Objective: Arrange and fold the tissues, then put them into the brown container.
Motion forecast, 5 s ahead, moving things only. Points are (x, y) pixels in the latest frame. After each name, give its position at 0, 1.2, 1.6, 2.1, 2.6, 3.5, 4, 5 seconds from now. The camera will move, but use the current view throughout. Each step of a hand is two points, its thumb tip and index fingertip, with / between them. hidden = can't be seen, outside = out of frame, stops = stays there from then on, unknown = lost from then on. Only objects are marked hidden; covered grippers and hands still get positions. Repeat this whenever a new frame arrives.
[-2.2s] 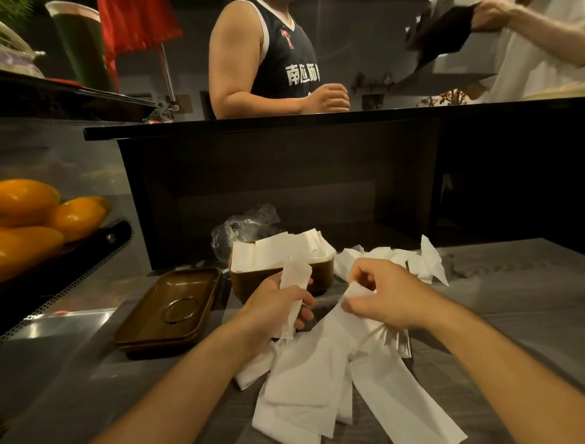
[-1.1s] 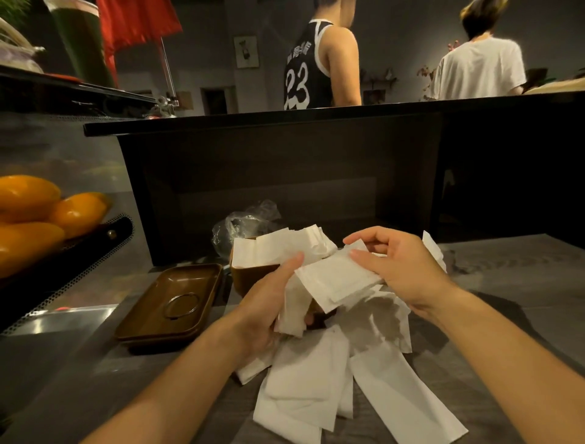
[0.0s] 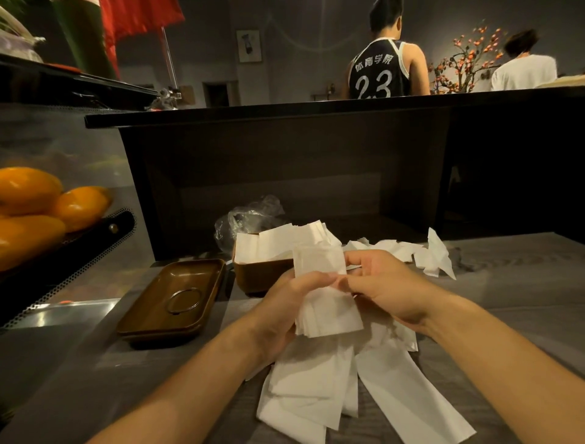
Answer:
stack of white tissues: (324, 293) (349, 288) (345, 272) (293, 258) (265, 228) (259, 247) hidden hidden
folded white tissues: (329, 295) (349, 288) (345, 272) (293, 258) (265, 228) (259, 247) hidden hidden
left hand: (348, 273)/(341, 254) (343, 300)/(339, 272) (346, 285)/(345, 275) (282, 221)/(286, 221) (225, 217)/(232, 211) (259, 260)/(258, 245) (306, 244)/(313, 234) (352, 311)/(363, 310)
right hand: (326, 277)/(316, 264) (354, 285)/(349, 273) (345, 273)/(338, 269) (287, 255)/(292, 249) (268, 221)/(272, 226) (257, 257)/(251, 250) (319, 248)/(309, 253) (385, 314)/(358, 296)

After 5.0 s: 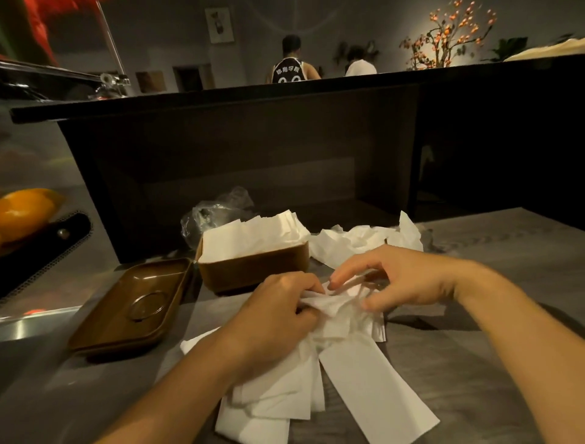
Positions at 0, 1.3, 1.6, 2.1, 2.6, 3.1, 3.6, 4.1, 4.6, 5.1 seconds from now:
stack of white tissues: (342, 308) (311, 286) (304, 296) (297, 293) (292, 296) (297, 290) (295, 287) (286, 271) (298, 274) (324, 263)
left hand: (322, 305)/(333, 303) (307, 255)/(319, 248) (302, 248)/(320, 250) (274, 234)/(315, 248) (283, 242)/(309, 251) (275, 242)/(299, 245) (290, 252)/(307, 248) (275, 243)/(301, 247) (316, 270)/(313, 250) (308, 260)/(310, 248)
right hand: (355, 306)/(327, 290) (313, 257)/(308, 245) (301, 269)/(318, 236) (284, 305)/(295, 274) (294, 297)/(297, 291) (293, 306)/(300, 279) (291, 298)/(296, 295) (284, 303)/(284, 275) (305, 271)/(314, 248) (332, 270)/(330, 261)

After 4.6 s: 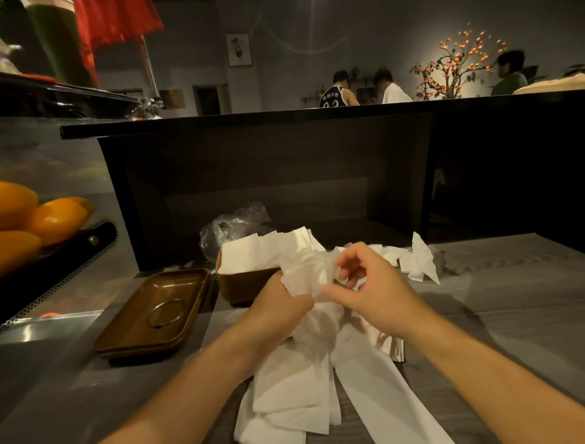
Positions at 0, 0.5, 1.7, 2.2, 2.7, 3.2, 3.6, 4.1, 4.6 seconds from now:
stack of white tissues: (313, 288) (338, 279) (312, 266) (281, 231) (279, 208) (241, 247) (248, 255) (247, 256) hidden
left hand: (331, 285)/(328, 265) (323, 275)/(326, 263) (315, 251)/(309, 238) (236, 235)/(241, 231) (248, 245)/(250, 221) (232, 232)/(240, 223) (251, 260)/(246, 242) (241, 269)/(239, 251) (293, 246)/(299, 246)
right hand: (320, 286)/(330, 264) (346, 286)/(344, 277) (314, 256)/(312, 254) (287, 227)/(292, 232) (286, 207)/(292, 214) (239, 247)/(252, 250) (237, 259)/(239, 246) (251, 263)/(245, 250) (304, 256)/(296, 260)

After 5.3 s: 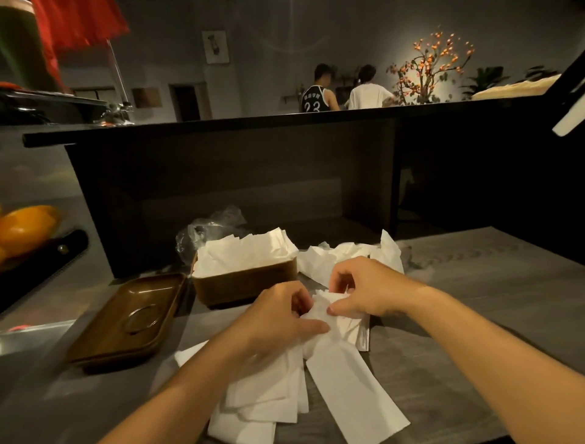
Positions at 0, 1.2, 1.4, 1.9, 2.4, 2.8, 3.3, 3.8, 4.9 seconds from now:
stack of white tissues: (331, 316) (274, 306) (274, 309) (272, 299) (279, 286) (284, 289) (249, 273) (255, 263) (278, 309)
flat folded white tissues: (268, 383) (268, 383) (268, 383) (268, 383) (268, 383) (268, 383) (268, 383) (271, 325) (279, 308)
left hand: (331, 323)/(315, 305) (275, 316)/(294, 277) (281, 321)/(298, 278) (283, 304)/(294, 277) (278, 295)/(276, 270) (281, 297)/(282, 282) (252, 280)/(260, 267) (253, 281)/(265, 277) (276, 310)/(279, 284)
right hand: (324, 310)/(328, 295) (269, 283)/(273, 268) (269, 281)/(275, 276) (275, 270)/(280, 254) (288, 290)/(281, 274) (286, 277)/(283, 271) (262, 326)/(279, 322) (274, 300)/(276, 295) (283, 314)/(276, 297)

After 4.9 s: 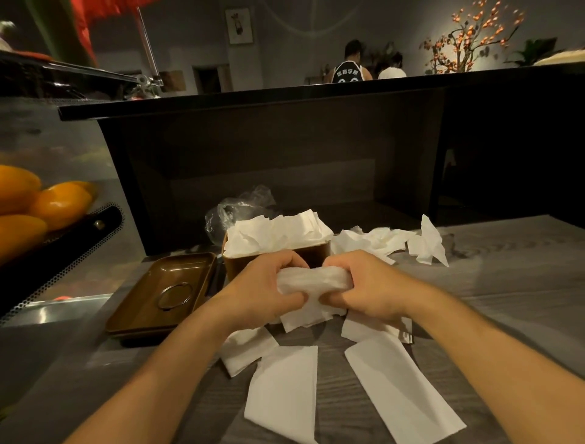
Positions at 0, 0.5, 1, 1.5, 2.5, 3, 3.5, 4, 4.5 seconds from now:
stack of white tissues: (313, 293) (316, 277) (316, 250) (301, 212) (302, 232) (301, 229) hidden hidden hidden
flat folded white tissues: (313, 293) (316, 277) (315, 249) (301, 211) (302, 232) (301, 229) hidden hidden hidden
neat stack of white tissues: (377, 328) (377, 328) (377, 328) (377, 328) (377, 328) (377, 328) (379, 306) (380, 310) (382, 300)
left hand: (311, 295)/(314, 268) (312, 274)/(317, 257) (306, 222)/(303, 229) (260, 211)/(266, 207) (307, 243)/(301, 235) (277, 195)/(293, 195) (378, 321)/(364, 300) (372, 327)/(361, 302) (373, 325)/(361, 302)
right hand: (317, 299)/(310, 281) (320, 268)/(316, 254) (316, 236)/(314, 225) (303, 207)/(306, 203) (308, 244)/(300, 230) (322, 199)/(323, 205) (377, 303)/(389, 289) (374, 296)/(376, 284) (375, 305)/(381, 289)

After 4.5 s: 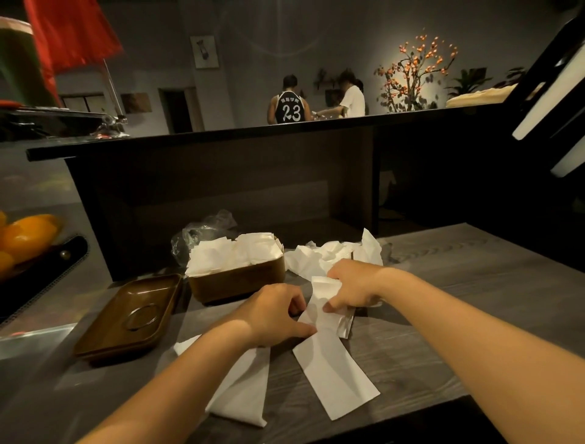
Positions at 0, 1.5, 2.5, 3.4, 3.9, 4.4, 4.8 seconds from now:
neat stack of white tissues: (329, 304) (303, 291) (264, 262) (210, 252) (209, 254) (207, 259) (211, 252)
left hand: (318, 325)/(309, 307) (307, 302)/(298, 269) (257, 242)/(256, 235) (182, 238)/(186, 220) (204, 260)/(209, 242) (207, 272)/(212, 252) (209, 256)/(213, 240)
right hand: (321, 309)/(328, 294) (311, 300)/(304, 284) (260, 262)/(260, 261) (211, 250)/(222, 246) (208, 249)/(214, 237) (210, 271)/(203, 255) (215, 239)/(209, 238)

